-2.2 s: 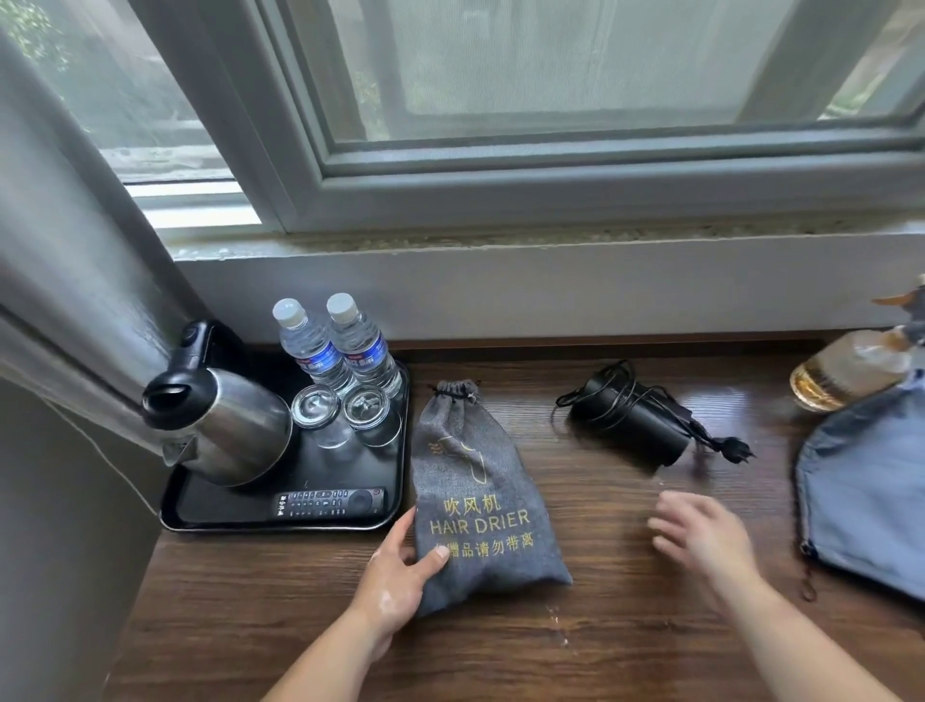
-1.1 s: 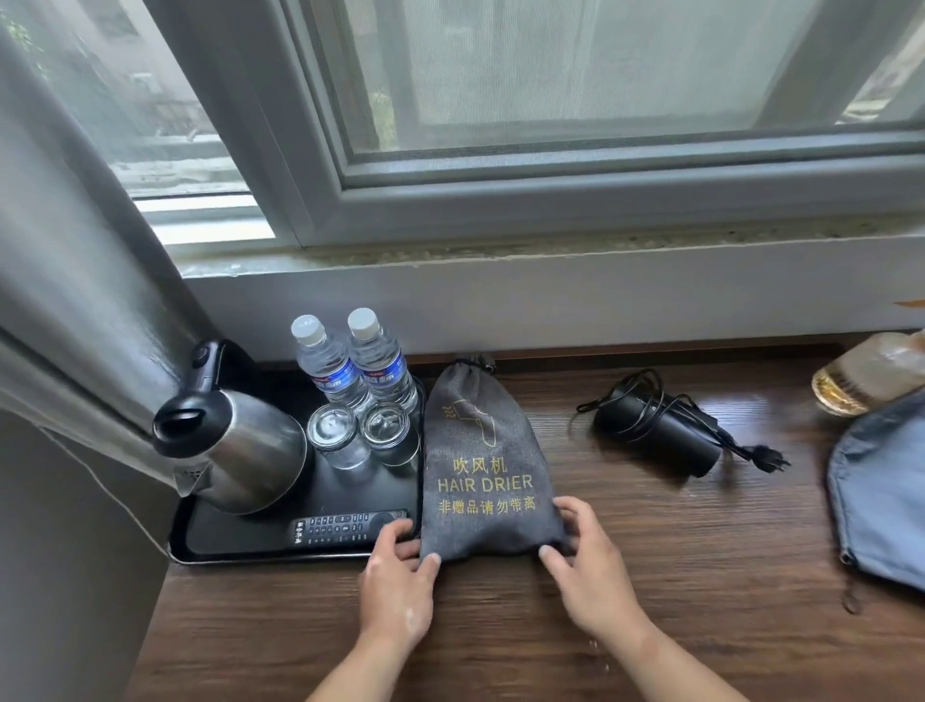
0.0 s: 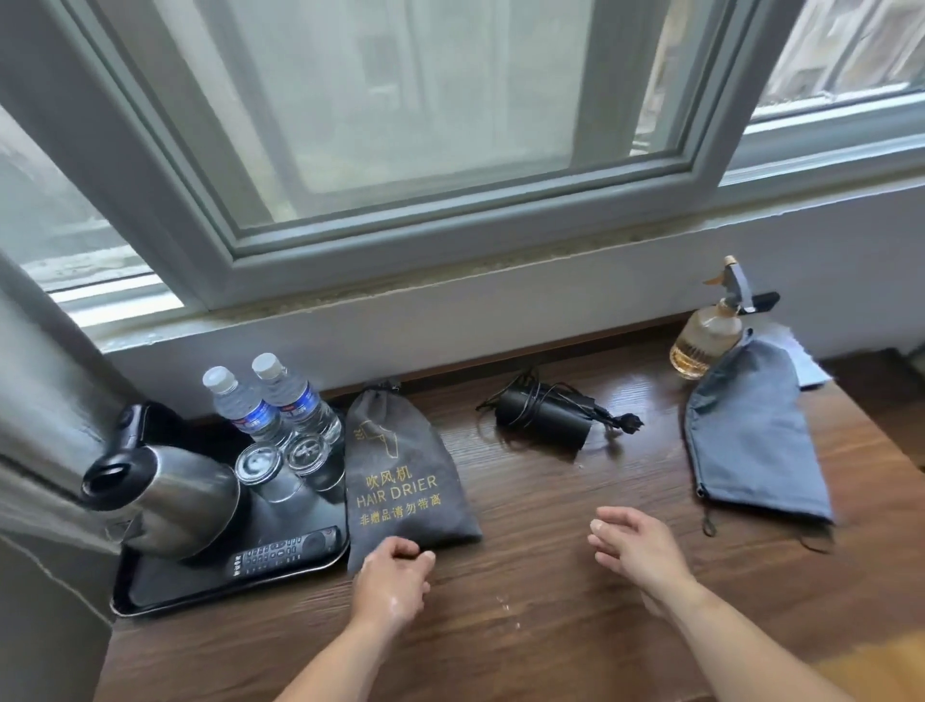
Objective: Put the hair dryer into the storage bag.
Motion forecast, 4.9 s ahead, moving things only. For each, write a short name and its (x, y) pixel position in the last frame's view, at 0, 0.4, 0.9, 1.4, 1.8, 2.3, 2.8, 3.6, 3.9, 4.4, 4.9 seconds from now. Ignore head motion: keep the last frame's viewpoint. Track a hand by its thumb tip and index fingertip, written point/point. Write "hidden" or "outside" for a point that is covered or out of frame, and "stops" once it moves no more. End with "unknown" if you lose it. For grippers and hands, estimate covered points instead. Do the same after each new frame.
black hair dryer with wrapped cord: (549, 415) (549, 415) (549, 415) (549, 415) (549, 415) (542, 410) (543, 420) (553, 446) (577, 486) (628, 493) (660, 498)
gray drawstring storage bag: (753, 434) (753, 434) (744, 429) (774, 460) (794, 493) (794, 481) (794, 481) (803, 479) (808, 480) (815, 477) (819, 473)
left hand: (430, 557)/(421, 558) (643, 509)/(620, 500) (712, 483)/(701, 459) (681, 488)/(670, 456) (625, 455)/(624, 443) (555, 403)/(512, 362) (521, 428)/(525, 398) (528, 480)/(525, 430) (548, 522)/(558, 460) (612, 533)/(606, 473) (644, 540)/(639, 479)
right hand: (594, 527)/(595, 518) (783, 523)/(786, 499) (793, 522)/(797, 511) (758, 561)/(771, 564) (696, 587)/(710, 537) (665, 524)/(689, 492) (698, 523)/(701, 505) (726, 501)/(726, 505) (740, 490)/(736, 491) (740, 479)/(742, 487) (738, 474)/(740, 485)

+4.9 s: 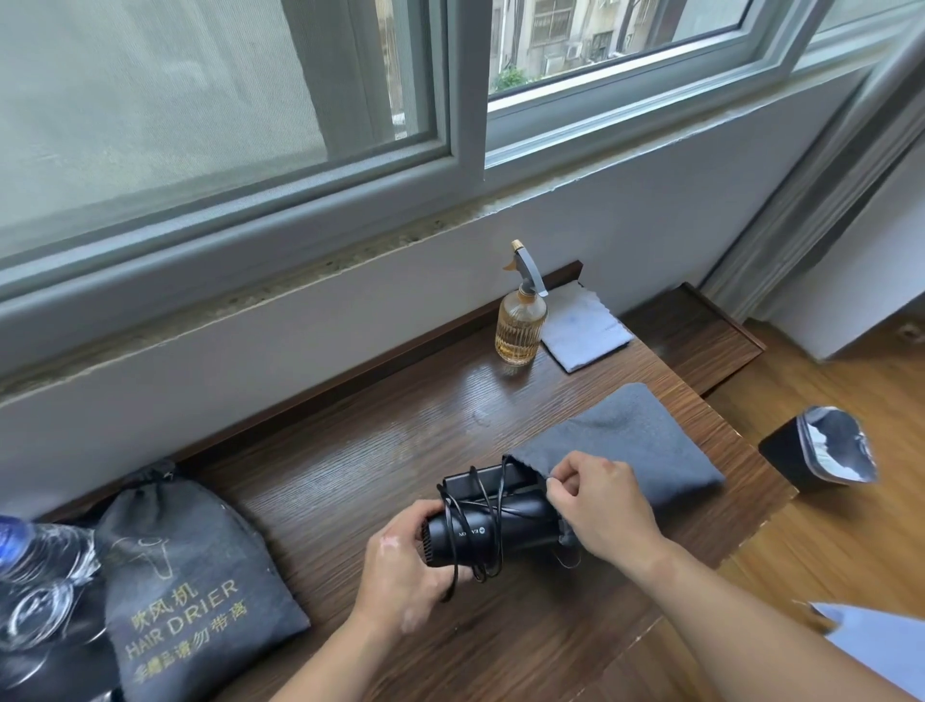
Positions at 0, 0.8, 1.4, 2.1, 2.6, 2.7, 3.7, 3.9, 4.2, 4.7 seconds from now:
black hair dryer with wrapped cord: (491, 520) (472, 518) (466, 532) (442, 528) hidden hidden hidden hidden hidden hidden
gray drawstring storage bag: (619, 459) (559, 452) (561, 483) (506, 446) (508, 453) (508, 453) (499, 457) (484, 454) (467, 461) (430, 455)
left hand: (474, 582)/(457, 518) (488, 561)/(454, 508) (485, 557)/(469, 512) (470, 535)/(442, 511) (416, 550)/(415, 514) (408, 525)/(400, 486) (410, 508)/(426, 491) (411, 512)/(418, 499) (405, 514)/(409, 502) (348, 466)/(357, 452)
right hand: (553, 478)/(556, 490) (506, 513)/(511, 515) (478, 501)/(480, 503) (480, 544)/(474, 533) (464, 593)/(503, 538) (452, 596)/(502, 537) (509, 561)/(505, 532) (516, 552)/(510, 520) (528, 537)/(518, 501) (510, 456)/(500, 425)

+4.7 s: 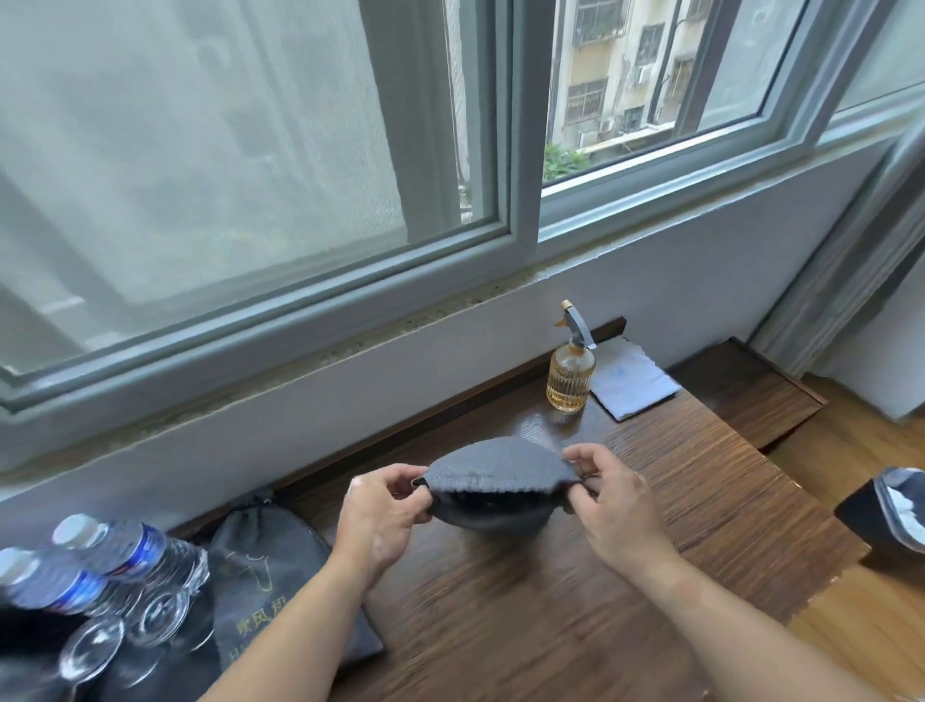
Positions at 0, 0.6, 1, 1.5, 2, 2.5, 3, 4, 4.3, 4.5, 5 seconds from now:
gray drawstring storage bag: (499, 485) (475, 486) (480, 483) (483, 484) (488, 494) (494, 493) (495, 490) (489, 495) (486, 494) (489, 495) (490, 487)
left hand: (428, 492)/(436, 480) (387, 454)/(400, 456) (410, 440)/(421, 448) (418, 442)/(423, 445) (418, 444)/(423, 447) (422, 444)/(428, 447) (410, 445)/(416, 450) (412, 458)/(400, 459) (389, 459)/(391, 453) (361, 453)/(367, 457) (307, 466)/(311, 471)
right hand: (570, 489)/(561, 460) (545, 442)/(526, 440) (542, 418)/(536, 438) (537, 439)/(540, 427) (561, 470)/(557, 458) (562, 466)/(553, 467) (581, 434)/(579, 443) (584, 448)/(588, 438) (595, 440)/(597, 448) (612, 412)/(608, 428) (661, 418)/(669, 433)

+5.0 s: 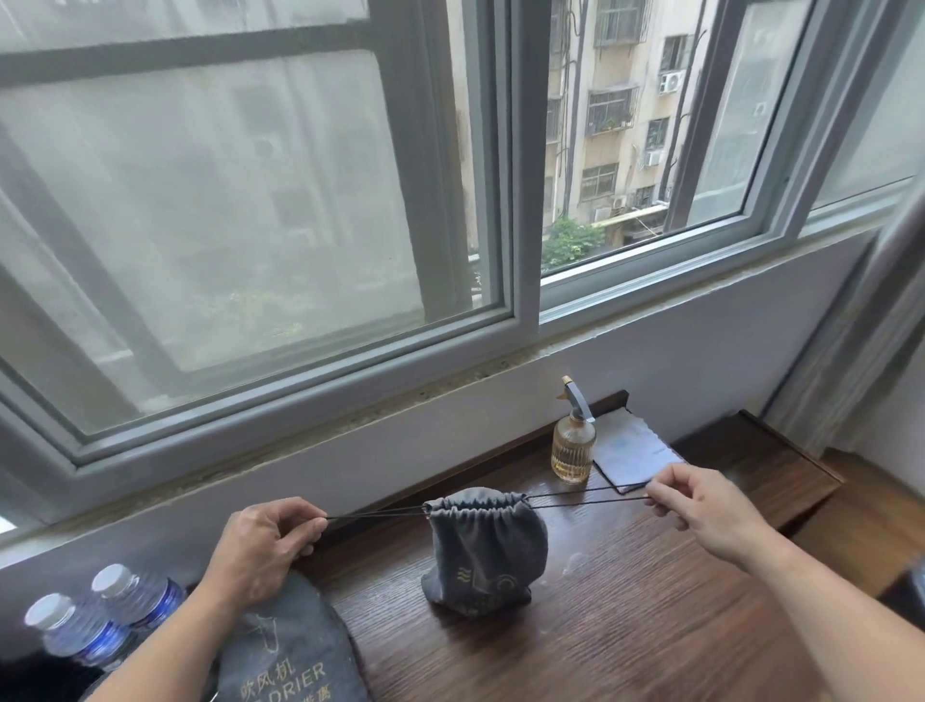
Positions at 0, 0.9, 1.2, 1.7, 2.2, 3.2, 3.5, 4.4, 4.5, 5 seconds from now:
gray drawstring storage bag: (486, 553) (487, 544) (478, 531) (426, 562) (375, 571) (450, 596) (464, 640) (455, 678) (458, 678) (462, 682)
left hand: (321, 525)/(324, 531) (316, 513)/(317, 526) (327, 527)/(330, 535) (354, 566)/(363, 566) (309, 650)/(311, 647) (424, 568)/(418, 567) (421, 565)/(435, 551) (435, 597)/(430, 593) (437, 603)/(433, 602) (427, 618)/(418, 632)
right hand: (647, 492)/(655, 506) (613, 515)/(602, 480) (483, 497)/(486, 438) (450, 516)/(441, 475) (374, 554)/(342, 519) (448, 543)/(454, 547) (458, 597)/(475, 594) (492, 598)/(496, 603) (496, 591)/(505, 607) (515, 595)/(521, 613)

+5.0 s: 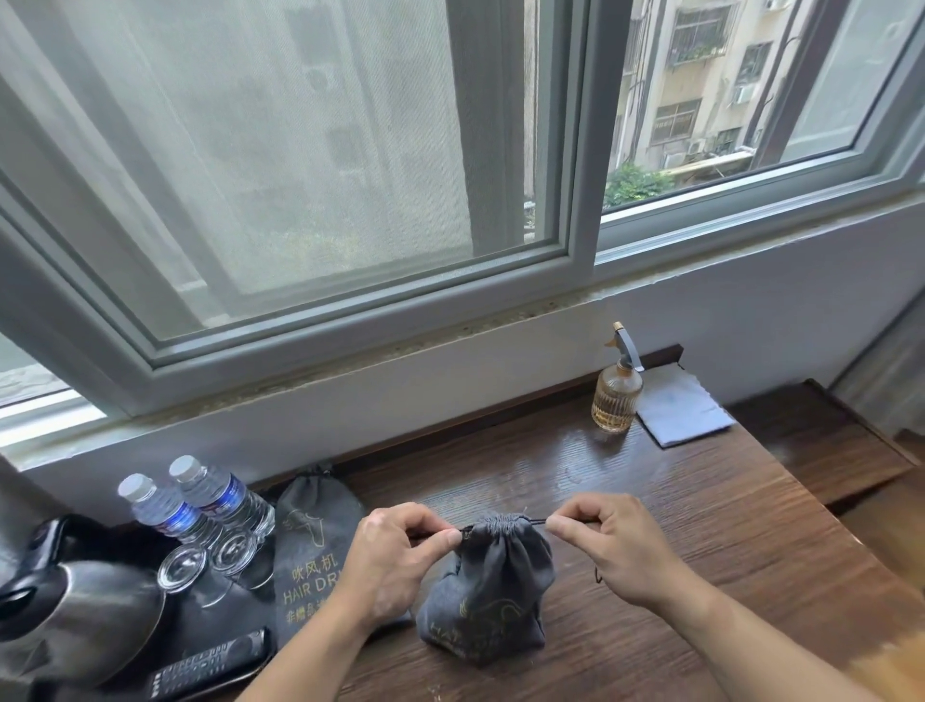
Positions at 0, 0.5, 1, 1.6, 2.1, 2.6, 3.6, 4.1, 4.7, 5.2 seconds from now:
gray drawstring storage bag: (488, 591) (499, 594) (494, 591) (496, 610) (510, 614) (507, 613) (498, 585) (498, 582) (500, 580) (509, 578)
left hand: (459, 532)/(450, 542) (507, 552)/(504, 547) (485, 531)/(482, 539) (514, 588)/(500, 549) (516, 578)/(518, 562) (498, 571)/(498, 565) (501, 518)/(478, 507) (468, 555)/(469, 542) (504, 562)/(516, 574) (516, 555)/(516, 550)
right hand: (546, 522)/(551, 538) (540, 519)/(540, 533) (535, 566)/(546, 569) (496, 564)/(494, 565) (502, 546)/(508, 544) (507, 550)/(506, 554) (510, 541)/(516, 549) (506, 542)/(501, 541) (504, 549)/(500, 543) (520, 555)/(514, 545)

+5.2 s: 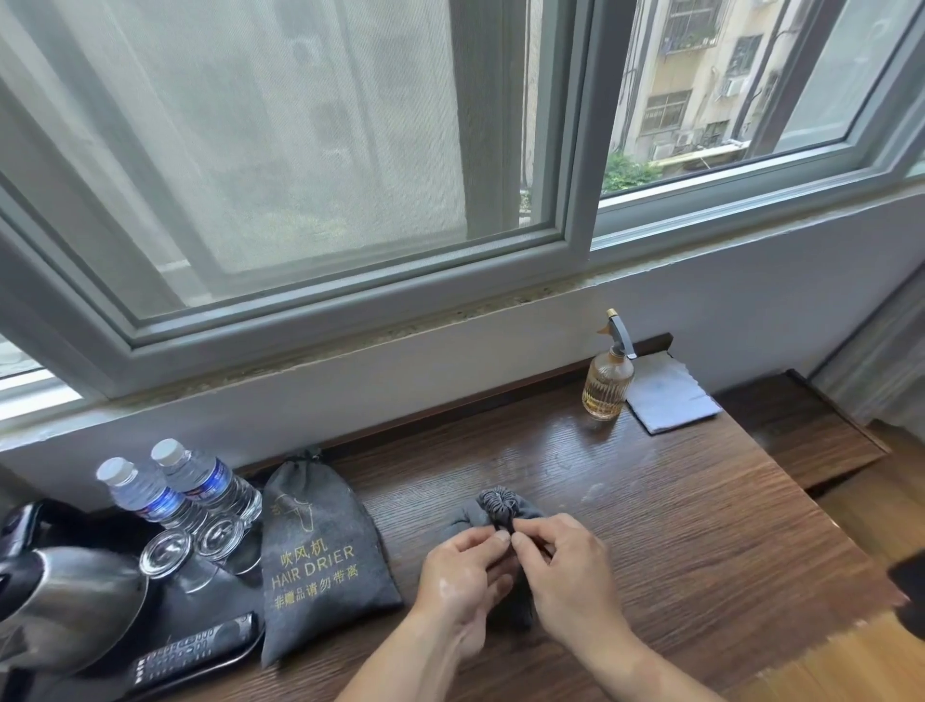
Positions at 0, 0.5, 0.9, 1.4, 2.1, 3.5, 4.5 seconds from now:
gray drawstring storage bag: (503, 562) (500, 570) (510, 573) (511, 579) (505, 591) (487, 582) (496, 594)
left hand: (510, 539)/(510, 534) (514, 547)/(511, 542) (507, 539)/(511, 538) (511, 543)/(518, 549) (509, 550)/(514, 561) (487, 553)/(498, 559) (476, 533)/(474, 552)
right hand: (513, 539)/(508, 529) (515, 569)/(509, 555) (514, 563)/(517, 540) (528, 564)/(523, 562) (513, 543)/(508, 530) (497, 568)/(495, 543) (544, 551)/(548, 560)

